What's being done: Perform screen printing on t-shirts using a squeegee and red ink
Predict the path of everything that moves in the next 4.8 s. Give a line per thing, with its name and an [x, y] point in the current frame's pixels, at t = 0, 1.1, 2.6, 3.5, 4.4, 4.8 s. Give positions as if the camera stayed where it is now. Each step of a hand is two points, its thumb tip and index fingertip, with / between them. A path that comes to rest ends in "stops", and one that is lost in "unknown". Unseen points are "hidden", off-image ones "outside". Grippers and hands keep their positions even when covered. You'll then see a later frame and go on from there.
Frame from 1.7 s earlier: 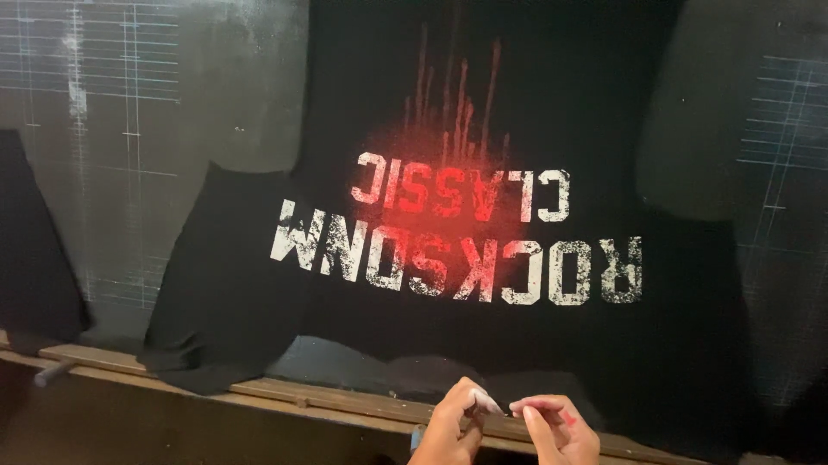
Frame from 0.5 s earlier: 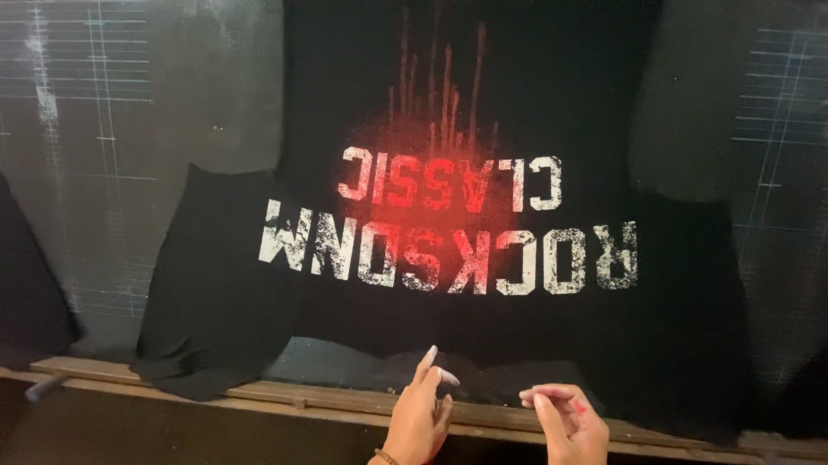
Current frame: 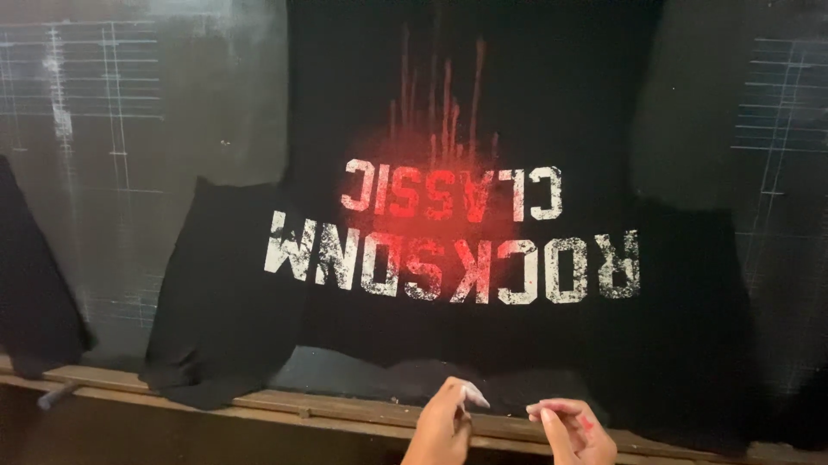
left hand: [457, 422]/[484, 410] outside outside outside outside outside
right hand: [547, 410]/[540, 407] outside outside outside outside outside

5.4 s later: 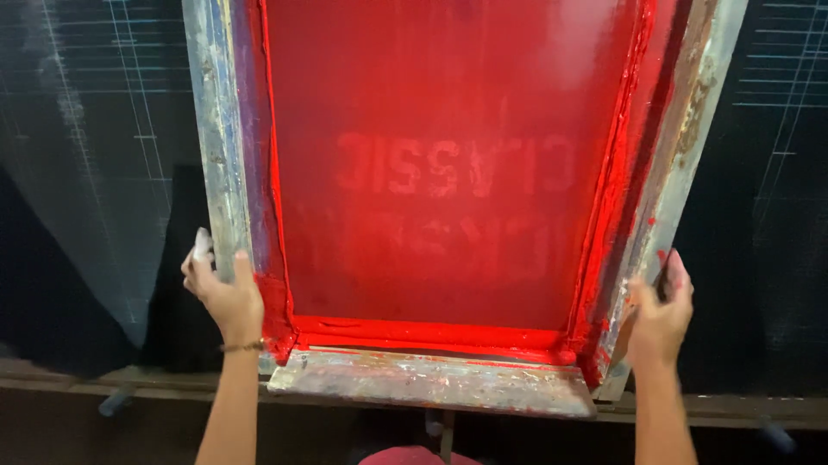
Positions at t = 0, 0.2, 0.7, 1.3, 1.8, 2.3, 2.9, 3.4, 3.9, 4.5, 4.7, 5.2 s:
paint-stained squeegee: [433, 382] [431, 384] [428, 357] [422, 330] [420, 334] [431, 344] [429, 332] [423, 328] [436, 80] outside outside [442, 30]
left hand: [239, 255]/[205, 234] [305, 346]/[291, 312] [320, 363]/[312, 334] [309, 342]/[295, 321] [313, 340]/[299, 318] [327, 349]/[314, 329] [332, 336]/[321, 317] [331, 328]/[327, 300] [303, 91]/[288, 61] outside outside [257, 60]/[260, 12]
right hand: [631, 282]/[677, 258] [540, 378]/[571, 332] [531, 373]/[540, 343] [532, 339]/[552, 335] [532, 336]/[549, 339] [529, 362]/[558, 347] [523, 352]/[554, 339] [521, 345]/[545, 336] [582, 85]/[618, 84] outside outside [563, 44]/[639, 25]

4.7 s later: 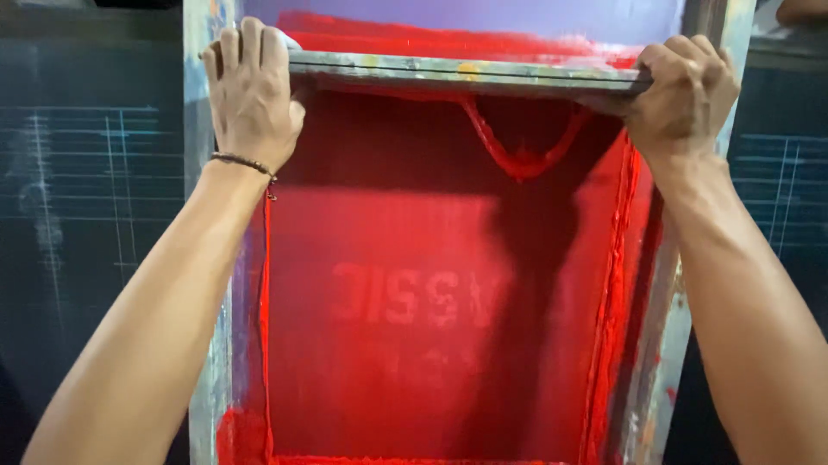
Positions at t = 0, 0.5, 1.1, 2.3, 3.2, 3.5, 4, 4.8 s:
paint-stained squeegee: [463, 75] [449, 186] [433, 312] outside outside [423, 444] [444, 53] [443, 56]
left hand: [282, 104]/[276, 53] [264, 208]/[273, 172] [277, 325]/[268, 307] outside outside/[298, 447] [306, 441]/[304, 399] [297, 73]/[277, 33] [268, 87]/[264, 35]
right hand: [593, 92]/[641, 73] [561, 194]/[630, 183] [554, 314]/[602, 311] outside outside [505, 457]/[529, 438] [605, 68]/[619, 59] [589, 55]/[612, 52]

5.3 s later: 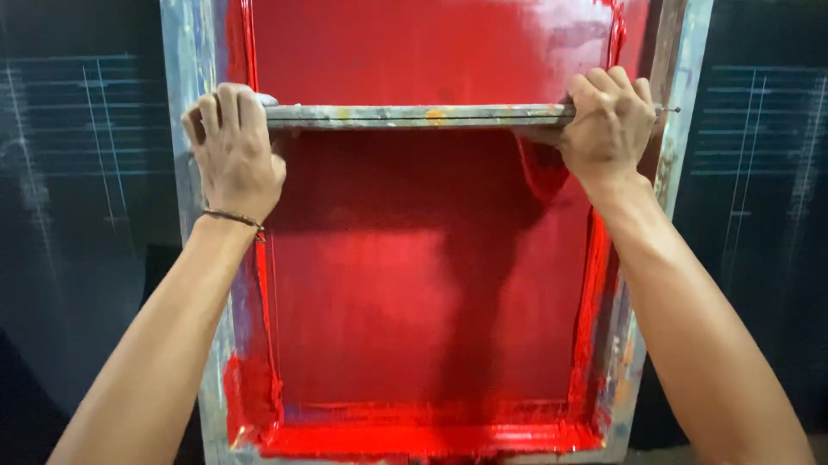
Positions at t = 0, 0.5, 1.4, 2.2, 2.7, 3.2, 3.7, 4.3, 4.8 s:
paint-stained squeegee: [420, 119] [414, 235] [414, 409] [413, 417] [411, 406] [419, 42] outside [416, 2] [410, 103]
left hand: [247, 149]/[249, 103] [263, 258]/[258, 235] [280, 431]/[287, 413] [310, 427]/[295, 401] [313, 412]/[310, 378] [281, 58]/[254, 19] [249, 19]/outside [242, 39]/outside [251, 141]/[238, 91]
right hand: [541, 89]/[580, 113] [527, 218]/[558, 223] [532, 383]/[542, 401] [505, 428]/[525, 418] [493, 418]/[516, 401] [537, 66]/[581, 54] outside [514, 25]/outside [529, 80]/[579, 84]

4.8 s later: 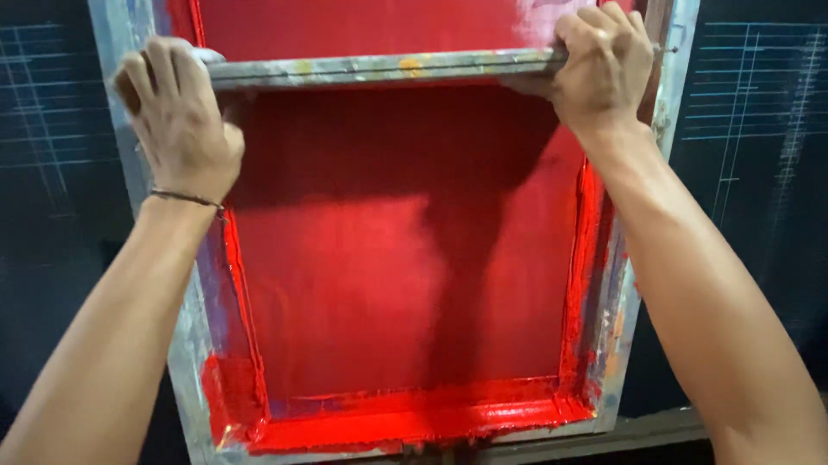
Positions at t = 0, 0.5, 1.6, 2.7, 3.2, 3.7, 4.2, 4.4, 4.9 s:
screen printing frame with red-inked mesh: [404, 194] [404, 194] [404, 194] [404, 194] [404, 194] [404, 194] [404, 194] [410, 176] [422, 168]
paint-stained squeegee: [386, 72] [394, 182] [416, 367] [416, 459] [418, 431] [422, 425] [434, 442] [434, 440] [434, 420]
left hand: [209, 122]/[187, 63] [235, 225]/[217, 193] [273, 408]/[278, 382] outside/[290, 459] [294, 461]/[280, 431] [299, 458]/[295, 429] [181, 409]/[171, 384] [180, 380]/[187, 377] [183, 371]/[186, 376]
right hand: [513, 44]/[567, 47] [507, 170]/[553, 169] [532, 341]/[544, 354] [535, 441]/[532, 443] [535, 425]/[554, 422] [518, 426]/[533, 410] [610, 372]/[630, 352] [641, 345]/[639, 334] [641, 345]/[638, 340]

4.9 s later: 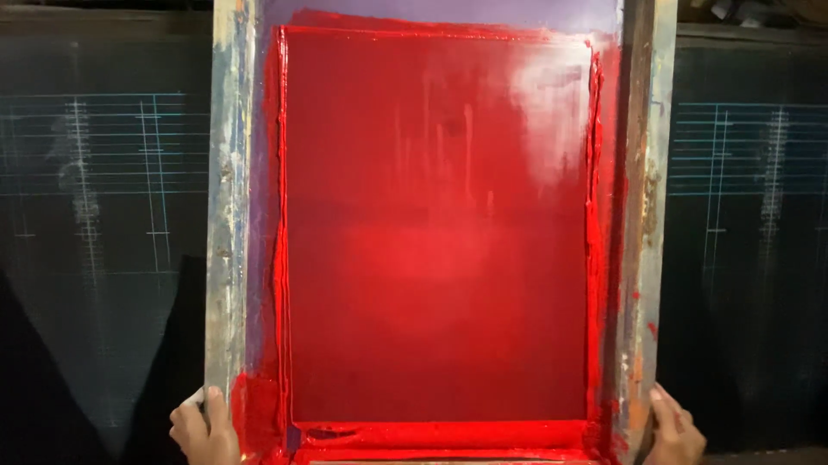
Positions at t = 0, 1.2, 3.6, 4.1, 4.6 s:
screen printing frame with red-inked mesh: [440, 226] [449, 236] [444, 216] [447, 226] [430, 247]
paint-stained squeegee: [446, 461] outside [389, 425] outside outside
left hand: [210, 391]/[210, 400] [201, 386]/[211, 369] [201, 374]/[207, 371] [201, 359]/[205, 339] [181, 364]/[197, 345]
right hand: [653, 390]/[652, 389] [668, 378]/[657, 366] [577, 313]/[599, 306] [609, 349]/[639, 347] [655, 385]/[630, 366]

